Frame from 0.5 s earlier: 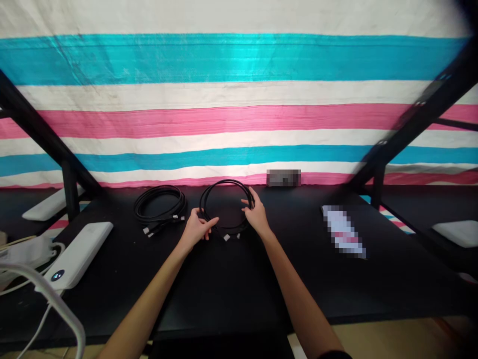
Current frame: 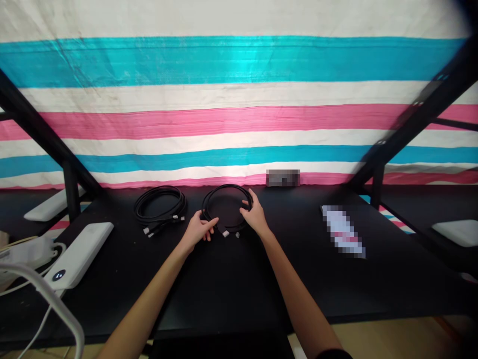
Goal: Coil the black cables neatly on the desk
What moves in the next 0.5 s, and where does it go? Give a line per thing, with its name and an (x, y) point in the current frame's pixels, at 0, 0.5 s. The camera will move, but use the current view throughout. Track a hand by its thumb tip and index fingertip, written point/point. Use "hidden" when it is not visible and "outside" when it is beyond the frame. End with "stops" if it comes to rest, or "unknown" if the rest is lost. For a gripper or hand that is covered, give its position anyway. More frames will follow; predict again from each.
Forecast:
left hand: (221, 218)/(209, 211) (217, 216)/(202, 202)

